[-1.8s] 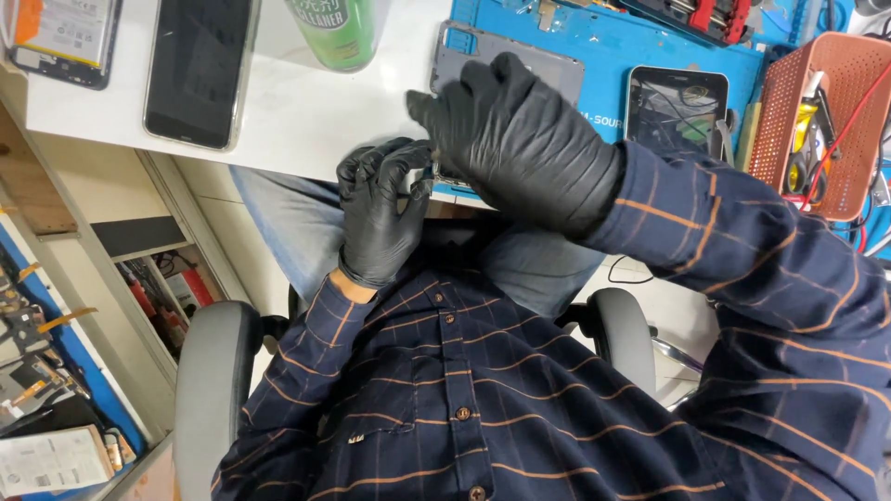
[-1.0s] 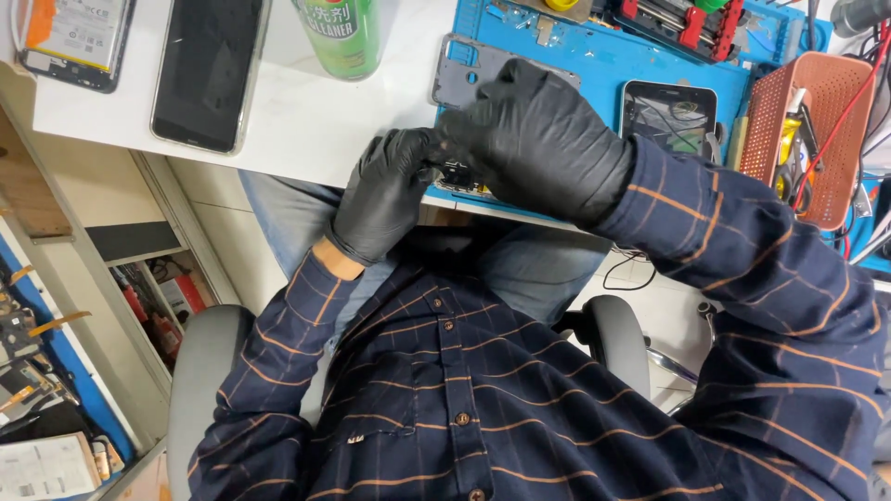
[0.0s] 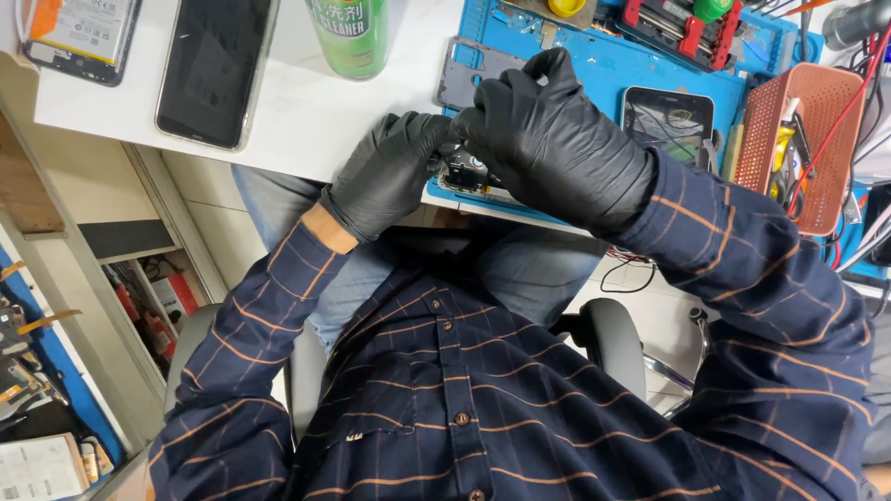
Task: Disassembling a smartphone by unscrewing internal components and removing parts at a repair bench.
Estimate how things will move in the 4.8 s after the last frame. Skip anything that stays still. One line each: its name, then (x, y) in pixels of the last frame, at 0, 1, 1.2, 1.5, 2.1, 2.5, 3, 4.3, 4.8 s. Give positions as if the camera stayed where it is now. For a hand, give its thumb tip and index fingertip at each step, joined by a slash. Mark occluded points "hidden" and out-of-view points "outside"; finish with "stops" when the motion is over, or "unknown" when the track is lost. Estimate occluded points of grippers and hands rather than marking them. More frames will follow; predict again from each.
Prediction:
slim gray precision screwdriver: hidden (549, 134) (574, 139) (590, 140) (631, 167) (640, 184) (629, 186) (492, 179) (464, 166)
opened smartphone with yellow-edged battery: (469, 173) (519, 170) (518, 168) (520, 169) (520, 166) (522, 169) (525, 168) (494, 155) (478, 150)
left hand: (433, 153)/(461, 123) (433, 144)/(464, 142) (449, 155)/(457, 155) (454, 161)/(458, 167) (461, 157)/(458, 160) (449, 151)/(456, 156) (451, 147)/(463, 150) (431, 186)/(427, 151) (444, 184)/(441, 154)
right hand: (473, 122)/(488, 127) (586, 119)/(566, 113) (619, 129)/(589, 116) (624, 129)/(603, 120) (663, 161)/(659, 147) (676, 180)/(671, 172) (667, 183)/(661, 175) (519, 173)/(512, 166) (494, 172)/(498, 171)

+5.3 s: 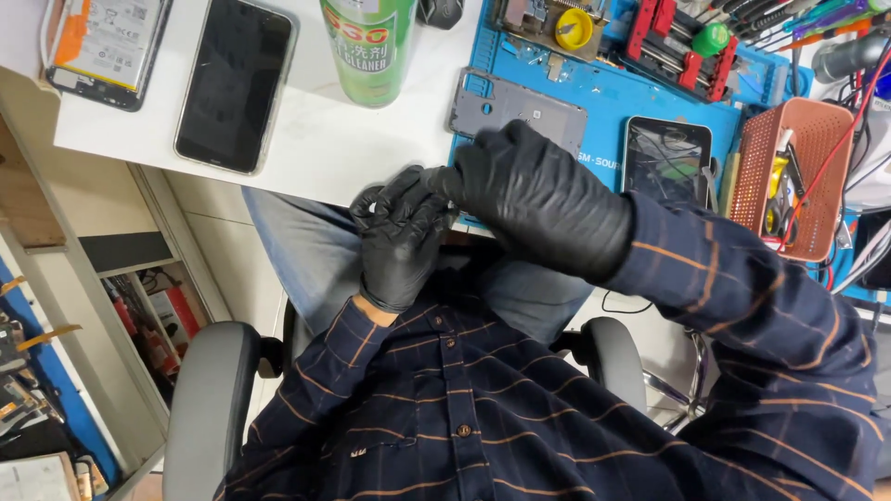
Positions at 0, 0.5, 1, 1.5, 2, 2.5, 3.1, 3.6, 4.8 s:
slim gray precision screwdriver: hidden hidden hidden hidden (532, 190) (525, 215) (515, 211) (501, 217) hidden
opened smartphone with yellow-edged battery: hidden hidden hidden (473, 188) (518, 200) (515, 198) (512, 192) (492, 186) (498, 182)
left hand: (448, 209)/(451, 199) (450, 210)/(439, 187) (443, 205)/(463, 175) (429, 199)/(470, 158) (440, 194)/(455, 180) (451, 191)/(456, 194) (443, 192)/(456, 178) (457, 193)/(460, 191) (474, 209)/(466, 203)
right hand: (457, 187)/(454, 185) (470, 192)/(441, 184) (468, 189)/(471, 182) (502, 174)/(493, 183) (570, 174)/(552, 172) (554, 196)/(561, 202) (547, 187)/(539, 184) (524, 194)/(529, 202) (499, 209)/(498, 206)

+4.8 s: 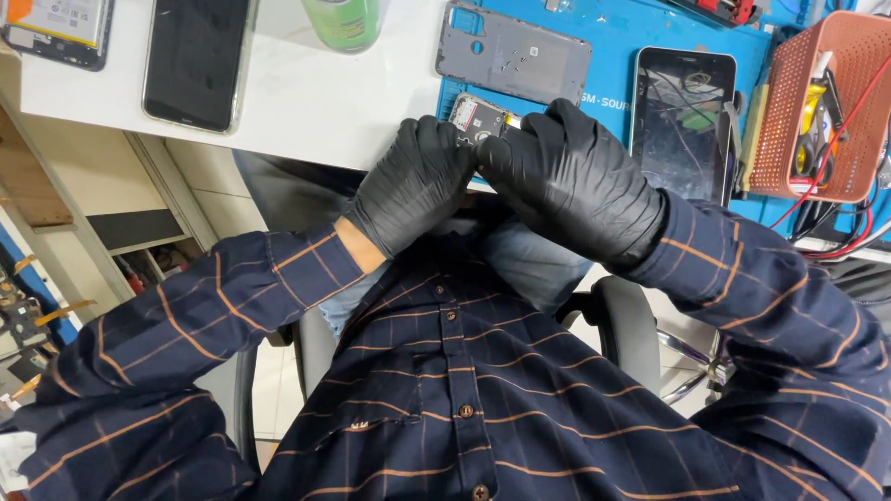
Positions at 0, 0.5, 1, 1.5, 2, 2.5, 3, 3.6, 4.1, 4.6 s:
opened smartphone with yellow-edged battery: (490, 125) (500, 135) (513, 137) (484, 137) (473, 134) (493, 115) (490, 118) (517, 138) stops
left hand: (470, 162)/(460, 155) (439, 98)/(445, 87) (477, 49)/(514, 38) (483, 189)/(493, 103) (489, 160)/(458, 104) (484, 169)/(477, 123) (495, 178)/(492, 121) (487, 152)/(498, 146) (491, 160)/(496, 166) (498, 165)/(499, 171)
right hand: (492, 155)/(490, 151) (531, 167)/(489, 154) (538, 173)/(509, 163) (511, 137)/(505, 135) (500, 144)/(493, 136) (476, 145)/(476, 121) (486, 148)/(501, 127) (578, 147)/(561, 147) (671, 126)/(663, 113) (650, 134)/(634, 126)

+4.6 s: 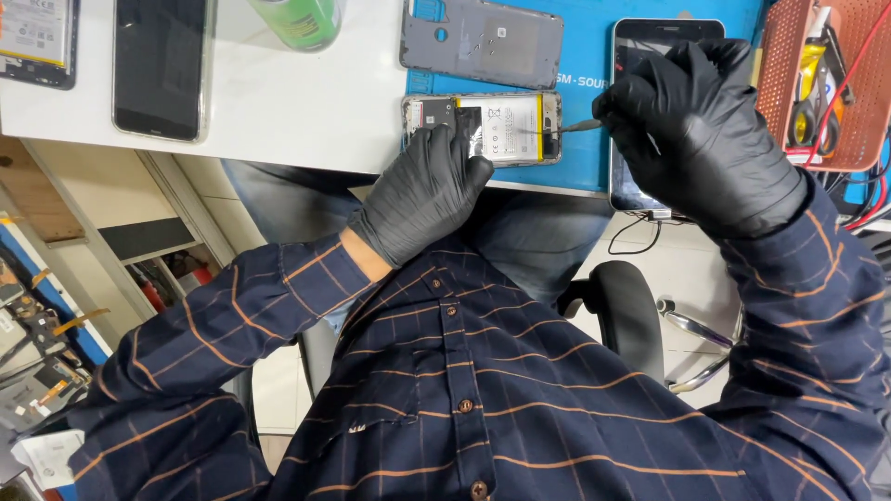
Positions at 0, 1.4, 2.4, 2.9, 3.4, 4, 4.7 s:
slim gray precision screwdriver: (585, 125) (564, 120) (578, 113) (586, 120) (635, 108) (600, 88) (578, 91)
opened smartphone with yellow-edged battery: (484, 129) (487, 131) (445, 120) (444, 120) (448, 124) (490, 130) (490, 130)
left hand: (468, 159)/(469, 165) (440, 49)/(479, 26) (538, 125)/(567, 110) (548, 107)/(570, 98) (568, 109)/(570, 111) (440, 35)/outside (461, 54)/(512, 18)
right hand: (621, 116)/(602, 109) (559, 106)/(580, 83) (578, 107)/(583, 86) (616, 106)/(588, 91) (680, 89)/(658, 88) (642, 71)/(632, 69) (606, 63)/(589, 52)

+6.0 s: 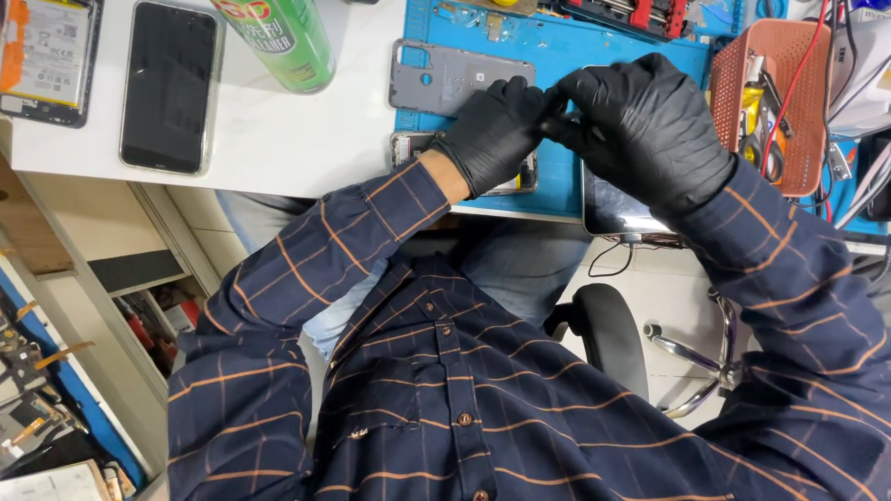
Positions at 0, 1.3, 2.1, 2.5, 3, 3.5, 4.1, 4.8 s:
slim gray precision screwdriver: (562, 117) (629, 140) (598, 147) (574, 136) (570, 124) (522, 86) (555, 144) (545, 148)
opened smartphone with yellow-edged battery: (423, 147) (424, 150) (500, 162) (490, 163) (480, 161) (459, 167) stops
left hand: (521, 125)/(550, 99) (523, 127)/(571, 117) (508, 165)/(518, 121) (488, 202)/(494, 128) (479, 184)/(480, 124) (474, 74)/(470, 84) (446, 76)/(461, 91) (429, 70)/(473, 59)
right hand: (555, 121)/(567, 98) (672, 129)/(657, 125) (631, 145)/(641, 147) (597, 134)/(594, 118) (592, 121)/(595, 110) (545, 76)/(543, 74) (591, 122)/(584, 126) (556, 119)/(558, 112)

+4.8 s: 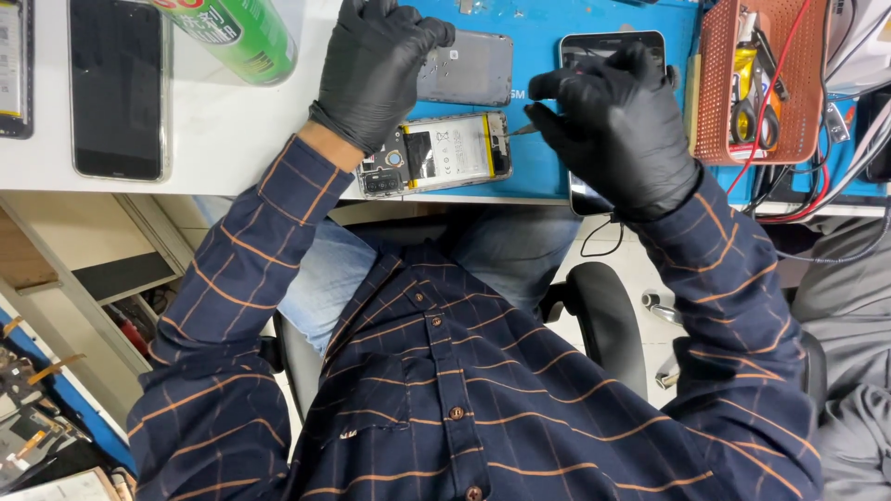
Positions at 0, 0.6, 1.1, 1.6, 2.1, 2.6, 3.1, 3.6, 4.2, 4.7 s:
slim gray precision screwdriver: (525, 129) (517, 126) (519, 125) (513, 128) (526, 128) (553, 117) (599, 109) (607, 103) (588, 81) (600, 74)
opened smartphone with yellow-edged battery: (434, 153) (379, 150) (384, 151) (384, 152) (388, 152) (386, 152) (392, 148) (399, 151) (391, 145) (393, 146)
left hand: (398, 50)/(445, 35) (474, 124)/(494, 110) (484, 125)/(484, 123) (482, 125)/(497, 112) (484, 129)/(518, 105) (473, 125)/(518, 111) (498, 122)/(521, 119) (518, 118)/(521, 125) (510, 115)/(522, 119) (514, 121)/(522, 121)
right hand: (535, 97)/(536, 90) (520, 110)/(529, 95) (523, 107)/(520, 88) (528, 112)/(527, 85) (552, 107)/(539, 108) (590, 93)/(567, 77) (638, 83)/(638, 86) (636, 85)/(635, 79) (616, 50)/(619, 54) (625, 50)/(623, 46)

